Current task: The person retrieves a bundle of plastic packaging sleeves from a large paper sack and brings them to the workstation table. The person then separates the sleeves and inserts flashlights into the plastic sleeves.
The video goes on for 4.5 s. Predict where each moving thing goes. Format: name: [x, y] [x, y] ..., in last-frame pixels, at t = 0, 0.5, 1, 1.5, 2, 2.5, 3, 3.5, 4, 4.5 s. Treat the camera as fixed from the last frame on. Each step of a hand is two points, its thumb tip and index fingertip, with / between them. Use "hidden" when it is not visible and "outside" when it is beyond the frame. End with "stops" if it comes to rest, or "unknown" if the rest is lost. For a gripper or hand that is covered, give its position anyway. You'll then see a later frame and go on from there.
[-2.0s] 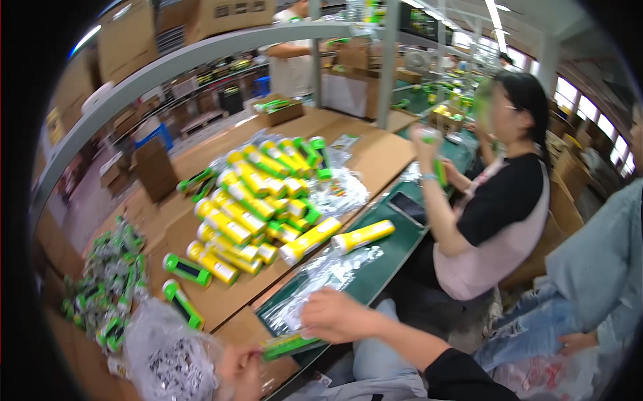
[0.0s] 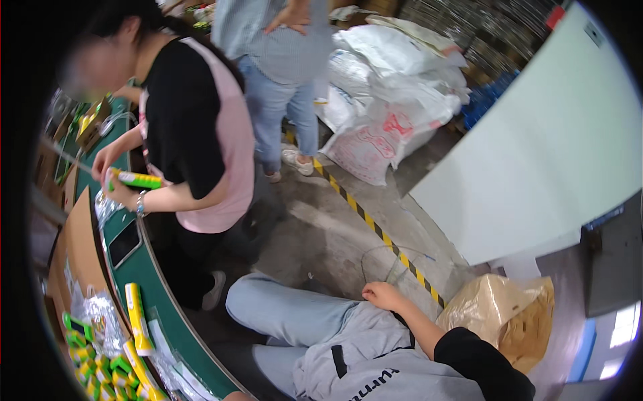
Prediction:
large brown paper sack: [499, 319] [499, 319] [499, 319] [499, 319] [499, 319] [499, 319] [499, 319] [523, 327] [487, 326] [497, 317]
right hand: [363, 296]/[363, 294] [330, 280]/[328, 279] outside outside outside outside [450, 400]/[448, 398] [491, 353]/[496, 356] [483, 355]/[480, 354] [492, 327]/[480, 330]

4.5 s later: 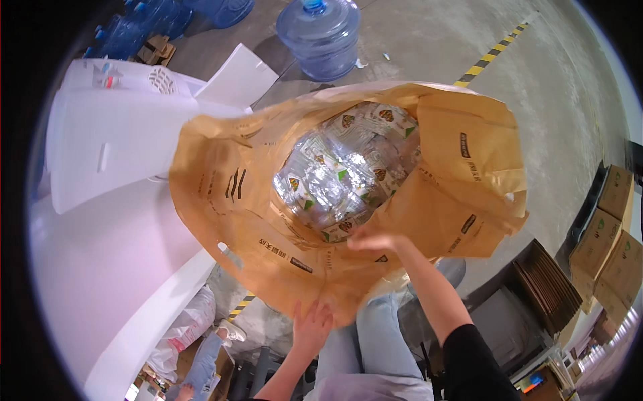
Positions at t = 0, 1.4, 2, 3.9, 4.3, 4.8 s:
large brown paper sack: [342, 200] [316, 202] [316, 202] hidden hidden hidden
large bundle of plastic sleeves: [357, 170] [372, 194] outside outside outside outside
left hand: [331, 326]/[332, 314] [344, 371]/[342, 363] outside outside outside outside
right hand: [353, 249]/[359, 241] [378, 225]/[370, 211] outside outside outside outside

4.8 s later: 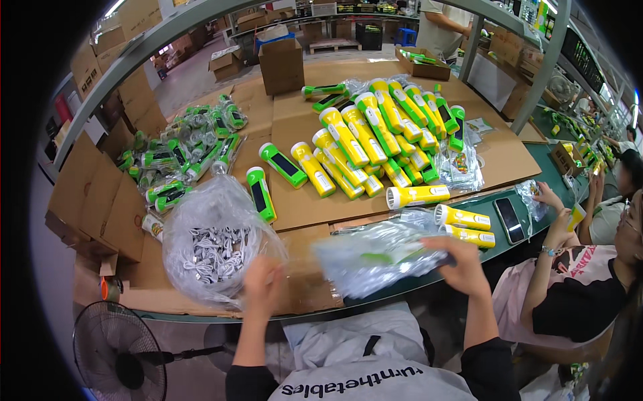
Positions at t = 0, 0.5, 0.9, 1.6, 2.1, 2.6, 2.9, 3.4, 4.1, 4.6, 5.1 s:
large bundle of plastic sleeves: [382, 261] [416, 250] [376, 264] [367, 265] [367, 265] [367, 265] [367, 265] [367, 265] [373, 252] stops
small stack of printed plastic sleeves: [530, 198] [530, 198] [530, 198] [530, 198] [530, 198] [379, 233] [376, 237] [408, 242] hidden hidden hidden
left hand: [284, 266]/[277, 271] [315, 284]/[339, 246] [310, 297]/[306, 282] [344, 281]/[373, 290] [355, 272]/[344, 264] [352, 225]/[334, 198] [355, 237]/[335, 203] [349, 248]/[340, 223] [365, 256]/[362, 238] [368, 244]/[364, 229] [372, 241]/[369, 228]
right hand: [442, 265]/[429, 243] [431, 288]/[424, 266] [397, 297]/[404, 269] [373, 239]/[373, 229] [397, 286]/[404, 275] [403, 271]/[417, 247] [402, 263]/[400, 236] [417, 253]/[411, 238] [375, 248]/[379, 236] [381, 244]/[384, 232] [383, 236]/[385, 229]

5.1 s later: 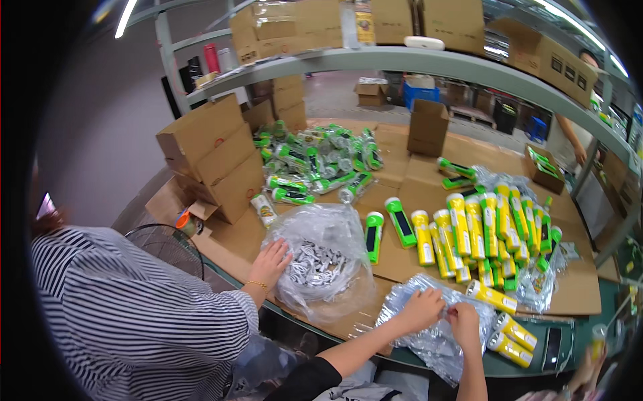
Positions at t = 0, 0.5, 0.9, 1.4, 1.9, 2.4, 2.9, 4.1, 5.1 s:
single clear plastic sleeve: hidden hidden hidden hidden hidden hidden hidden [431, 346] [415, 338]
left hand: [439, 317]/[442, 306] [439, 313]/[443, 309] [440, 321]/[444, 306] [442, 321]/[446, 303] [431, 326]/[441, 301] [431, 327]/[440, 301] [435, 321]/[448, 303] [425, 337]/[430, 333] [405, 323]/[413, 320]
right hand: [449, 318]/[454, 312] [440, 322]/[446, 310] [447, 316]/[451, 312] [445, 318]/[451, 312] [444, 320]/[449, 308] [450, 326]/[456, 318] [461, 337]/[463, 333] [469, 354]/[468, 351] [427, 346]/[432, 344]

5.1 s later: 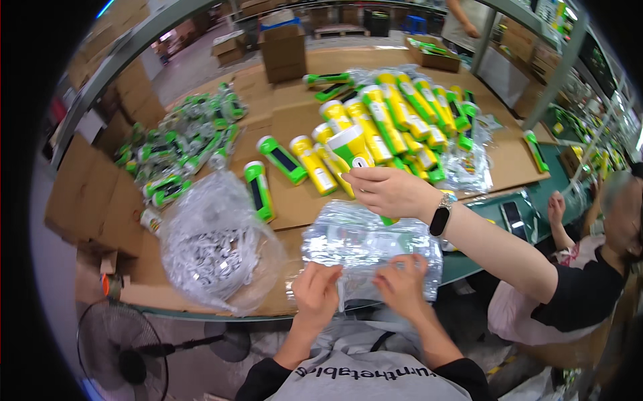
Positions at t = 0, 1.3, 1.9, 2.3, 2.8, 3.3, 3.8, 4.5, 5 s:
single clear plastic sleeve: [357, 281] [355, 263] [373, 253] [371, 252] [376, 264] [387, 258] [378, 256] [342, 219] [329, 250]
green and yellow solar flashlight: [357, 160] [357, 160] [312, 153] [319, 169] [389, 247] [386, 263] [377, 261] [302, 223] [328, 255]
left hand: [336, 271]/[341, 266] [350, 281]/[351, 272] [324, 152]/[291, 129] [326, 167]/[329, 152] [372, 262]/[381, 235] [371, 278]/[382, 255] [344, 253]/[349, 237] [282, 202]/[283, 193] [292, 217]/[293, 214]
right hand: [377, 281]/[380, 277] [383, 285]/[376, 278] [413, 277]/[412, 271] [415, 270]/[410, 263] [412, 275]/[408, 265] [429, 257]/[423, 249] [431, 245]/[427, 240] [403, 215]/[408, 194] [362, 240]/[367, 236]

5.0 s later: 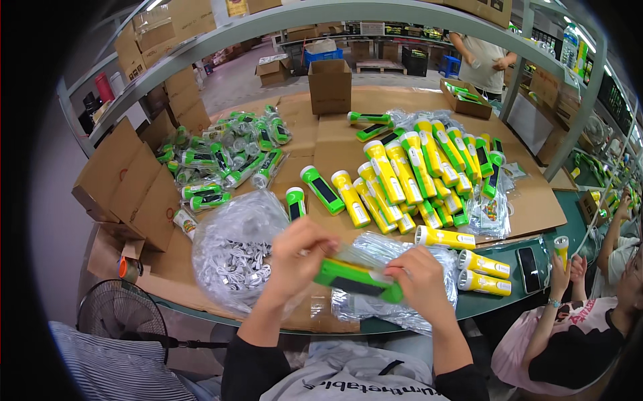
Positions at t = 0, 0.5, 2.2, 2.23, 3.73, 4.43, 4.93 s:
single clear plastic sleeve: [357, 278] [211, 148] hidden hidden hidden hidden hidden
green and yellow solar flashlight: [359, 280] [206, 158] stops
plastic bag of white cables: [246, 256] [246, 256] [255, 262] [256, 262] [262, 253] stops
left hand: [333, 243]/[335, 240] [196, 170]/[191, 165] [257, 259]/[240, 242] [257, 258]/[241, 241] [269, 227]/[249, 215] [282, 246]/[266, 228] [287, 264]/[273, 248]
right hand: [389, 271]/[394, 268] [394, 269]/[396, 268] [261, 255]/[261, 231] [263, 253]/[263, 232] [303, 267]/[301, 260] [282, 202]/[288, 191] [294, 218]/[289, 214]

